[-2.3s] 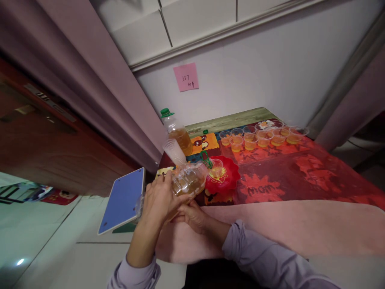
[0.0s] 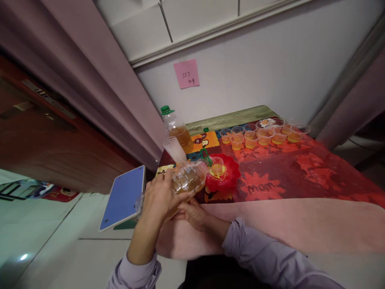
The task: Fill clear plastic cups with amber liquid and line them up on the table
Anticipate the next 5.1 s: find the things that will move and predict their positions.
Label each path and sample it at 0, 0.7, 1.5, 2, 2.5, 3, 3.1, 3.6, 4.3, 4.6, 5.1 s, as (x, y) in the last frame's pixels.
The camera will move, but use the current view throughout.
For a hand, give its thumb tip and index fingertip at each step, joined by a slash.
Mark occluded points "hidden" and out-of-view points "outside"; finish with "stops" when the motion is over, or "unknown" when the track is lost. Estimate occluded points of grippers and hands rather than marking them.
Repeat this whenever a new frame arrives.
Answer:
clear plastic jug with green handle: (180, 181) (184, 177) (161, 189) (164, 189) stops
clear plastic cup: (217, 167) (217, 167) (217, 167) (215, 167) (219, 165) (228, 153) (241, 151) (231, 138) (226, 142) stops
left hand: (187, 192)/(173, 174) (188, 190)/(173, 168) (168, 198)/(151, 190) (169, 201)/(153, 189) (171, 204)/(154, 189) (173, 201)/(155, 190) (173, 201)/(155, 190) (172, 202)/(154, 190) (171, 204)/(154, 189) stops
right hand: (172, 206)/(172, 195) (174, 202)/(176, 187) (172, 209)/(180, 182) (208, 176)/(209, 167) (214, 169)/(218, 156) (224, 154)/(232, 147) (234, 153)/(243, 144) (224, 140)/(231, 131) (221, 146)/(227, 135) (214, 144)/(220, 133) (173, 149)/(170, 150)

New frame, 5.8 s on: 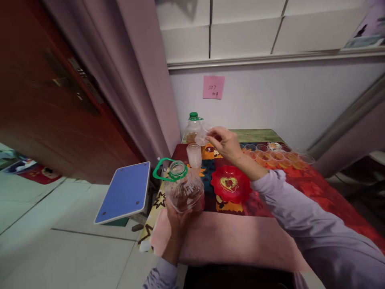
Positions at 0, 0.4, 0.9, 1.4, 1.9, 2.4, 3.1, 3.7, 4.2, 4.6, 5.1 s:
clear plastic jug with green handle: (185, 191) (185, 189) (184, 188) (185, 189) (186, 189) (192, 178) (200, 181) (199, 185) stops
clear plastic cup: (202, 137) (230, 176) stops
left hand: (191, 207)/(171, 188) (190, 206)/(172, 190) (191, 207)/(173, 189) (192, 207)/(174, 188) (194, 212)/(175, 188) (198, 192)/(180, 176) (214, 193)/(197, 168) (214, 196)/(198, 172) (216, 196)/(200, 169) stops
right hand: (208, 140)/(207, 140) (234, 179)/(233, 181) (233, 180)/(231, 174) (230, 178)/(228, 173) (207, 190)/(195, 179) (193, 202)/(196, 183) (197, 199)/(192, 183) (196, 204)/(187, 190) (199, 204)/(186, 190) (199, 202)/(188, 191) (202, 200)/(189, 193)

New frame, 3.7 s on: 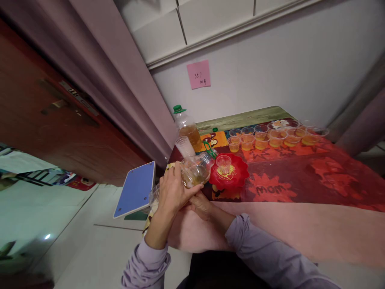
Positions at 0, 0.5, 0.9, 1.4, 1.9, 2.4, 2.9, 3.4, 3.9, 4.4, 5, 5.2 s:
right hand: (181, 195)/(177, 182) (183, 194)/(176, 183) (184, 193)/(178, 184) (186, 191)/(178, 185) (186, 190)/(178, 184) stops

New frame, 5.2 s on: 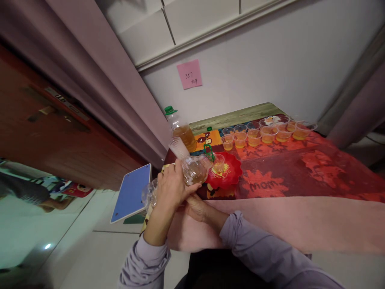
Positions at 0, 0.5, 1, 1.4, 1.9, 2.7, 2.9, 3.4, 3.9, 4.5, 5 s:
clear plastic jug with green handle: (180, 177) (180, 178) (181, 178) (181, 178) (181, 177) (187, 166) (177, 171) (171, 175) stops
clear plastic cup: (218, 164) (218, 164) (218, 164) (218, 164) (218, 164) (218, 164) (218, 164) (218, 164) (218, 164) (220, 153) (306, 138)
left hand: (196, 183)/(180, 163) (194, 181)/(180, 163) (195, 181)/(180, 162) (196, 182)/(180, 162) (196, 183)/(180, 163) (193, 181)/(167, 159) (184, 187)/(160, 168) (178, 192)/(166, 179) (178, 192)/(168, 179) (180, 189)/(169, 179) (180, 187)/(168, 179)
right hand: (181, 189)/(173, 186) (180, 190)/(172, 184) (178, 189)/(172, 184) (179, 190)/(172, 185) (177, 190)/(172, 186) (179, 188)/(182, 176) (178, 191)/(186, 174) (180, 195)/(187, 170) (213, 166)/(217, 151) (218, 154)/(223, 146) (299, 138)/(316, 132)

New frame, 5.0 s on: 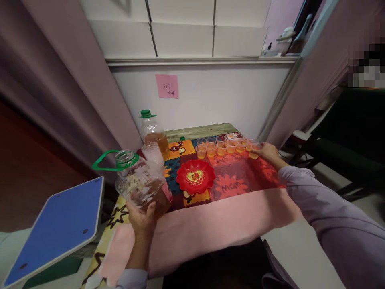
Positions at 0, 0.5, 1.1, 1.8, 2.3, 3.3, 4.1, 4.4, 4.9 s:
clear plastic jug with green handle: (143, 185) (144, 184) (149, 186) (152, 186) (150, 187) (147, 189) (142, 188) (147, 178) (155, 182)
clear plastic cup: hidden hidden hidden hidden (153, 141) (194, 172) stops
left hand: (155, 200)/(137, 193) (155, 202)/(137, 192) (155, 205)/(138, 193) (157, 206)/(137, 194) (156, 205)/(138, 193) (155, 203)/(139, 193) (149, 209)/(132, 193) (153, 195)/(128, 185) (162, 198)/(135, 176)
right hand: (251, 151)/(260, 147) (252, 153)/(262, 149) (166, 153)/(164, 152) (157, 156)/(158, 160) (158, 138)/(158, 138) (194, 170)/(193, 168) (155, 201)/(159, 179) (156, 197)/(158, 180) (147, 212)/(146, 199)

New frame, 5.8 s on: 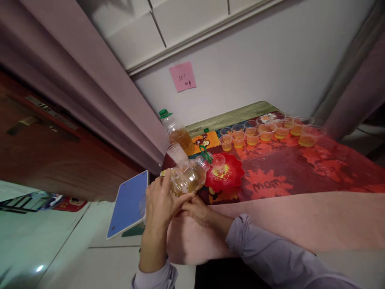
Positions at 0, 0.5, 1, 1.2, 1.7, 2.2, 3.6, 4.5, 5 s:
clear plastic jug with green handle: (178, 181) (178, 181) (179, 181) (179, 181) (179, 181) (179, 181) (179, 181) (183, 171) (168, 178)
left hand: (190, 192)/(170, 169) (190, 191)/(173, 169) (190, 191)/(173, 169) (190, 190)/(174, 169) (190, 190)/(174, 169) (191, 191)/(174, 169) (191, 191)/(175, 170) (187, 186)/(162, 168) (179, 192)/(161, 180)
right hand: (174, 206)/(172, 194) (174, 205)/(173, 195) (176, 205)/(174, 195) (176, 204)/(174, 193) (175, 204)/(174, 194) (175, 205)/(174, 195) (175, 205)/(174, 197) (180, 198)/(183, 180) (183, 193)/(188, 175)

